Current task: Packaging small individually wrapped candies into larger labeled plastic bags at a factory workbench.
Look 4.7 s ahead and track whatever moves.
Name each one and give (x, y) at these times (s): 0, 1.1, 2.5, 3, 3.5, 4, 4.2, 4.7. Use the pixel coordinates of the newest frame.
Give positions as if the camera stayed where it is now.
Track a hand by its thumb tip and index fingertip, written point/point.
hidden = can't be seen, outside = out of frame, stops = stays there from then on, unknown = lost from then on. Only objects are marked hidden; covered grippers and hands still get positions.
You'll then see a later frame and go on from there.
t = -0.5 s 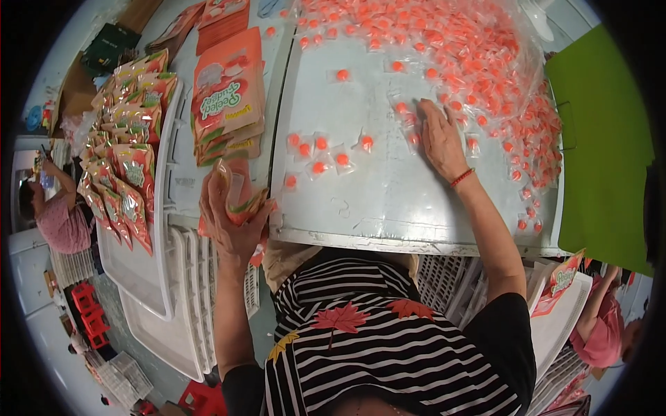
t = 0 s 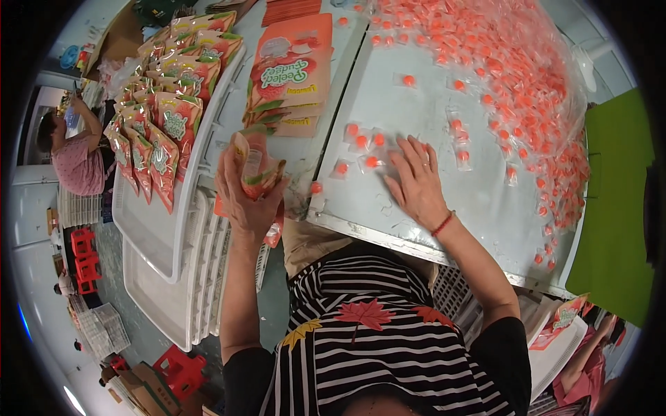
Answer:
open peach-print candy pouch: (259, 177) (242, 178) (258, 177) (273, 165) (282, 162) stops
small bunch of wrapped orange candies: (361, 149) (346, 147) (376, 153) stops
left hand: (280, 180)/(232, 147) (267, 185)/(215, 157) (282, 188)/(235, 152) (295, 181)/(251, 140) (301, 177)/(260, 134) stops
right hand: (395, 175)/(397, 152) (353, 154)/(359, 129) (426, 110)/(419, 103) (401, 145)/(406, 127) (504, 140)/(501, 130) (488, 127)/(487, 118) (476, 125)/(476, 111) (518, 174)/(516, 163)

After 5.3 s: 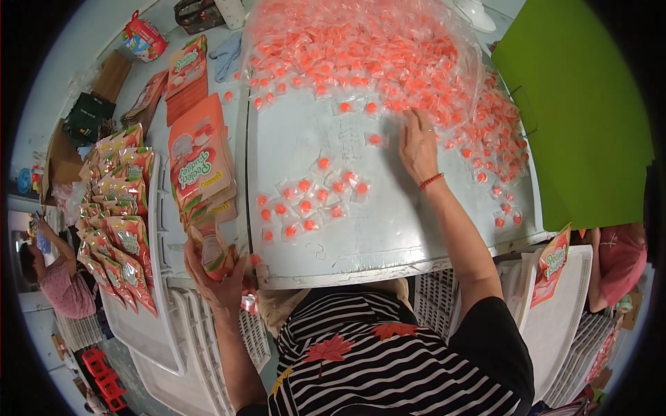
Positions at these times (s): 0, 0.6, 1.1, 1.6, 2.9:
open peach-print candy pouch: (216, 256) (220, 251) (254, 223) (255, 222) (262, 218)
small bunch of wrapped orange candies: (307, 201) (307, 201) (303, 208) (286, 218) hidden
left hand: (240, 258)/(190, 239) (242, 256)/(192, 234) (287, 234)/(244, 200) (295, 230)/(254, 190) (325, 238)/(296, 167)
right hand: (405, 124)/(408, 112) (345, 178)/(347, 149) (333, 191)/(327, 175) (309, 208)/(307, 202) (330, 216)/(319, 208)

